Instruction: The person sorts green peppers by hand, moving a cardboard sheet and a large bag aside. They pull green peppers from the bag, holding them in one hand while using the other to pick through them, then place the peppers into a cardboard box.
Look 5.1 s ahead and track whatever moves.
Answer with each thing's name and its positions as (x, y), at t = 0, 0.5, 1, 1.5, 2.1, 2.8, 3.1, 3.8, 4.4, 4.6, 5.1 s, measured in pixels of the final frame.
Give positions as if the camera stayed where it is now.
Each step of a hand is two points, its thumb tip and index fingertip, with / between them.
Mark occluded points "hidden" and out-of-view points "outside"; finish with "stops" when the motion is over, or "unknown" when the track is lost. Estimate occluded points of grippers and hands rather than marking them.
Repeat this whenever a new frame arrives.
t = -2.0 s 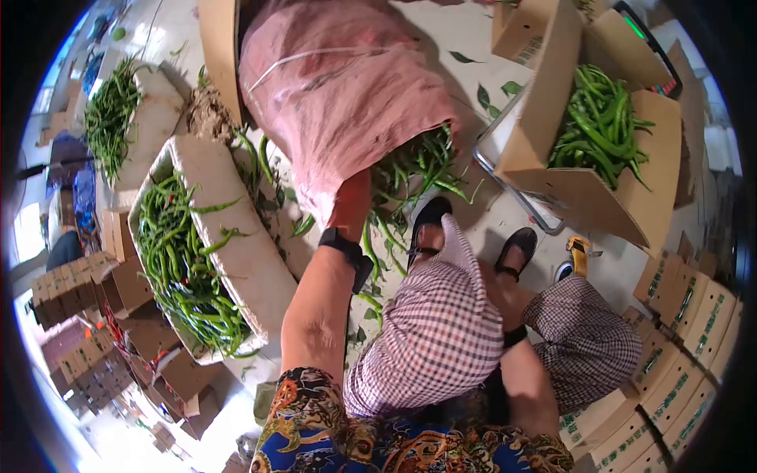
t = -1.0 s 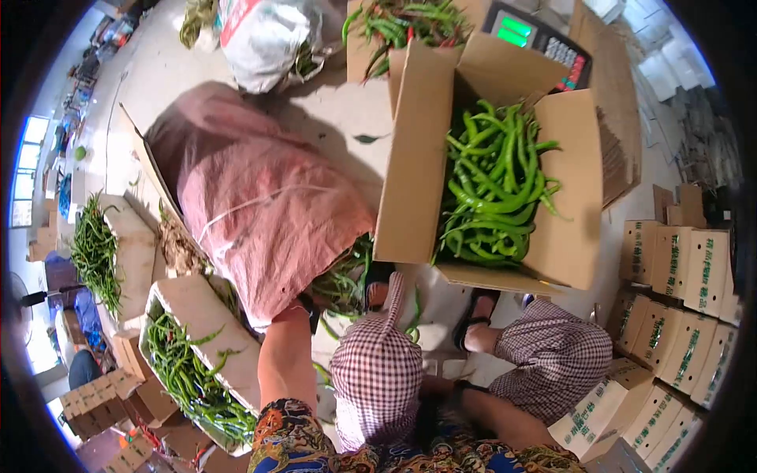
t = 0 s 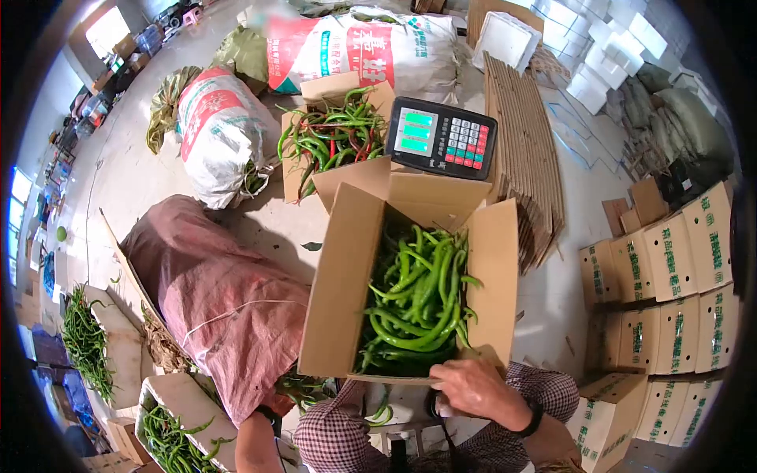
large pink woven sack: (219, 302) (225, 306) (223, 303) (220, 300) (222, 318) stops
bunch of long green peppers: hidden hidden hidden (268, 411) (279, 438) outside outside (243, 460) (245, 457) (250, 457) (253, 457)
long green pepper: hidden hidden hidden hidden hidden hidden (271, 465) (350, 382) (389, 411) (375, 434) (375, 434)
long curved green pepper: hidden hidden hidden hidden hidden hidden outside (360, 454) (393, 458) (429, 456) outside
left hand: (293, 378)/(286, 360) (300, 384)/(293, 366) (285, 392)/(279, 373) (272, 402)/(267, 382) (282, 442)/(277, 418) unknown
right hand: (444, 392)/(444, 388) (453, 388)/(454, 385) (439, 440)/(437, 425) (415, 444)/(406, 430) (409, 451)/(408, 439) outside outside (341, 456)/(323, 445) outside/(366, 457) (404, 461)/(395, 440) outside/(375, 451)

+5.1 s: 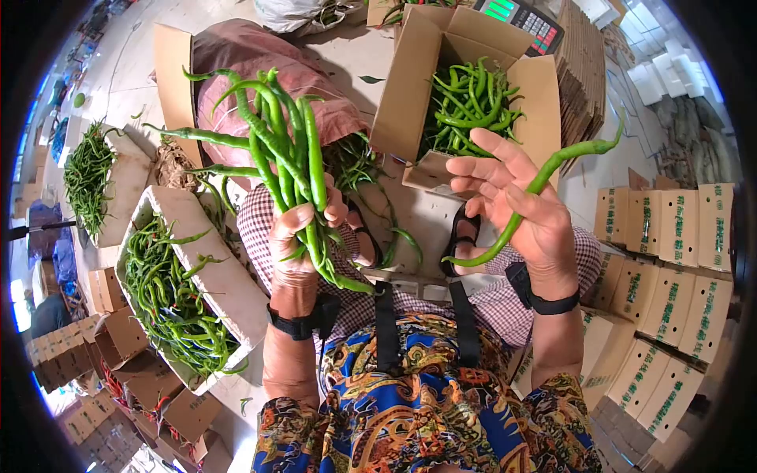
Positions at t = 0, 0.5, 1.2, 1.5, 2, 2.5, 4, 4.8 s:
bunch of long green peppers: (290, 166) (304, 159) (315, 161) (319, 160) (319, 156) (324, 158) (333, 156) (322, 169)
long wavy green pepper: (263, 130) (280, 104) (369, 93) (392, 88) (417, 145) hidden hidden hidden
slender green pepper: hidden hidden (409, 197) (454, 175) (502, 209) (539, 216) hidden hidden
left hand: (302, 212)/(309, 164) (327, 206)/(337, 169) (336, 181)/(343, 170) (338, 183)/(337, 165) (338, 183)/(336, 161) (342, 185)/(349, 168) (346, 194)/(362, 178) (346, 183)/(356, 169)
right hand: (521, 182)/(476, 134) (487, 98)/(509, 77) (401, 163)/(392, 157) (437, 153)/(441, 142) (477, 201)/(483, 193) (544, 173)/(523, 185) (448, 235)/(441, 207) (395, 139)/(387, 135)

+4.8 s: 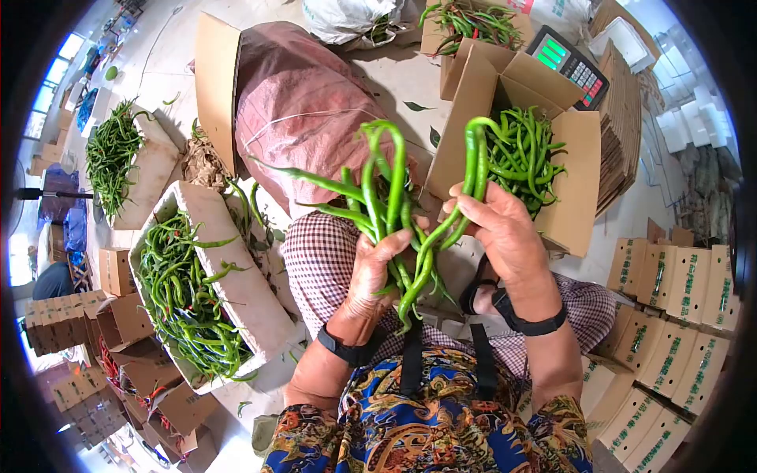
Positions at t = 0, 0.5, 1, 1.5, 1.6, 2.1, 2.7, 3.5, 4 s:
bunch of long green peppers: (384, 213) (382, 208) (383, 216) (386, 212) (376, 205) (314, 233) (374, 195) (376, 211) (401, 217)
pair of hooked green peppers: (473, 177) (520, 168) (501, 228) hidden hidden hidden hidden hidden hidden
small handful of green peppers: hidden hidden hidden (433, 318) (428, 301) (473, 256) (441, 307) (508, 244) hidden
left hand: (409, 233)/(416, 216) (405, 231)/(402, 211) (396, 234)/(408, 225) (412, 237)/(408, 214) (405, 230)/(401, 211) (356, 258)/(360, 226) (416, 228)/(406, 228) (406, 236)/(403, 214) (431, 252)/(428, 231)
right hand: (464, 199)/(454, 190) (522, 197)/(505, 183) (499, 250)/(486, 247) (424, 291)/(405, 289) (423, 291)/(403, 292) (467, 275)/(472, 274) (440, 316)/(445, 308) (509, 272)/(489, 246) (561, 167)/(565, 154)

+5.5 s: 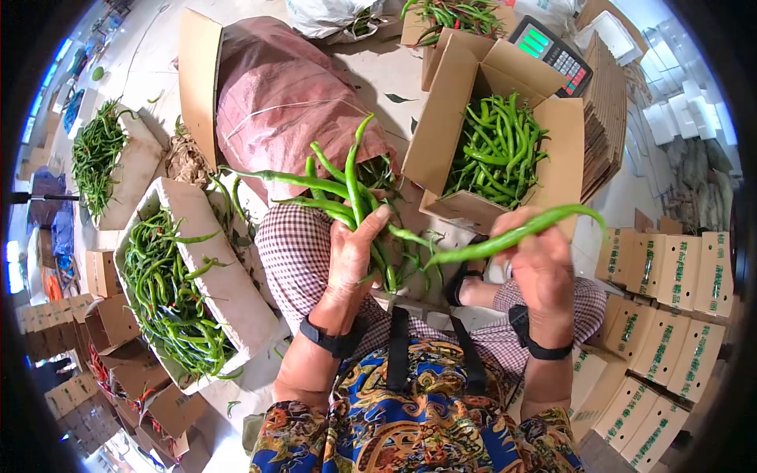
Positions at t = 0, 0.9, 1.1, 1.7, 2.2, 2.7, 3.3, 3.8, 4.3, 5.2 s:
large pink woven sack: (293, 104) (293, 104) (293, 104) (293, 104) (293, 104) (293, 104) (293, 104) (293, 104) (293, 104) (302, 118)
bunch of long green peppers: (349, 201) (390, 210) (394, 209) (378, 213) (403, 229) (418, 237) (395, 224) (363, 241) (148, 269) hidden
long arched green pepper: (520, 234) (458, 203) (449, 197) hidden hidden hidden hidden hidden hidden hidden
slim green pepper: hidden hidden (405, 171) (381, 186) (469, 208) (465, 205) (482, 199) (566, 155) (543, 125) hidden
long pointed green pepper: (302, 181) (363, 185) (367, 177) (328, 188) (387, 180) (447, 200) (473, 221) (556, 144) (533, 143) hidden
left hand: (389, 212)/(385, 199) (430, 250)/(433, 234) (434, 247)/(432, 219) (394, 229)/(414, 214) (432, 246)/(452, 237) (440, 255)/(454, 248) (419, 227)/(434, 213) (382, 243)/(394, 211) (144, 331)/(131, 322) (373, 180)/(357, 172)
right hand: (523, 235)/(505, 225) (424, 234)/(428, 218) (421, 216)/(423, 205) (450, 264)/(454, 244) (468, 204)/(450, 209) (444, 229)/(439, 219) (490, 223)/(468, 224) (571, 147)/(545, 134) (559, 121)/(548, 116) (437, 256)/(429, 260)

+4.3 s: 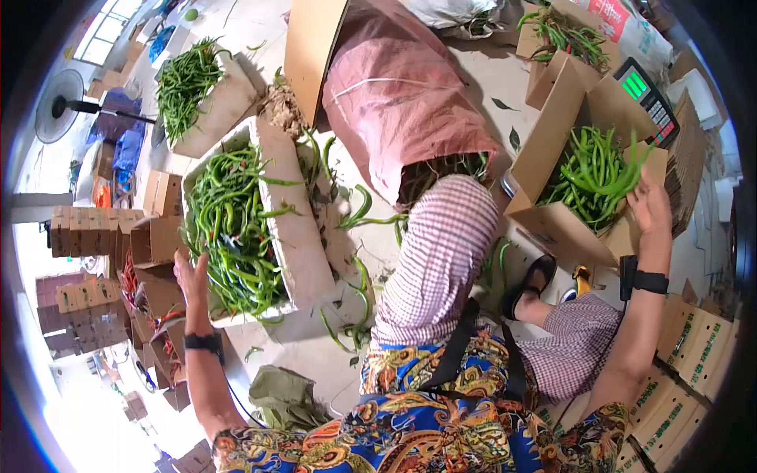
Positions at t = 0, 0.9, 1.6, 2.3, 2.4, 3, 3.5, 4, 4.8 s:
large pink woven sack: (400, 101) (410, 102) (410, 101) (423, 93) (423, 93) (417, 91) (401, 72) stops
bunch of long green peppers: hidden hidden hidden hidden hidden (421, 189) (424, 168) (399, 141) (406, 66)
left hand: (200, 251)/(188, 240) (467, 174)/(453, 163) (452, 177)/(440, 161) (430, 178)/(417, 153) (429, 169)/(415, 142) (429, 174)/(415, 138) (430, 176)/(436, 177) (394, 156)/(422, 158) (402, 62)/(475, 18)
right hand: (647, 165)/(638, 159) (515, 259)/(506, 262) (507, 323)/(503, 307) (613, 196)/(625, 157) (611, 180)/(613, 140) (618, 158)/(616, 137) (597, 159)/(596, 124) (600, 151)/(597, 126) (613, 172)/(599, 154)

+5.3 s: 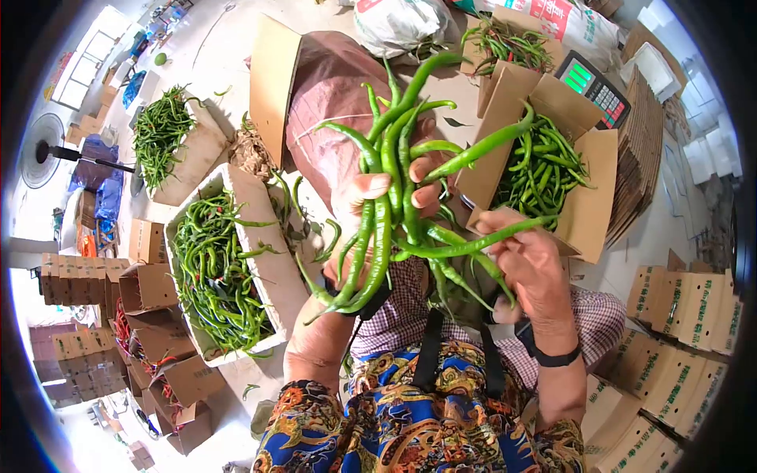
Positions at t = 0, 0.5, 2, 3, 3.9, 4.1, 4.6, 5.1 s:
bunch of long green peppers: (393, 183) (383, 181) (404, 178) (424, 172) (434, 157) (437, 151) (436, 152) (432, 163)
long straight green pepper: (479, 245) (550, 223) (585, 157) (607, 163) (560, 173) (556, 190) (556, 190) hidden
left hand: (373, 178)/(412, 168) (370, 171)/(401, 141) (394, 188)/(419, 177) (414, 185)/(438, 170) (423, 179)/(451, 151) (427, 178)/(457, 159) (422, 178)/(458, 148) (415, 172)/(441, 169)
right hand: (503, 251)/(492, 226) (569, 218)/(550, 212) (586, 166)/(576, 152) (602, 171)/(598, 170) (562, 176)/(561, 179) (547, 178)/(554, 186) (543, 171)/(551, 180) (554, 170)/(555, 179)

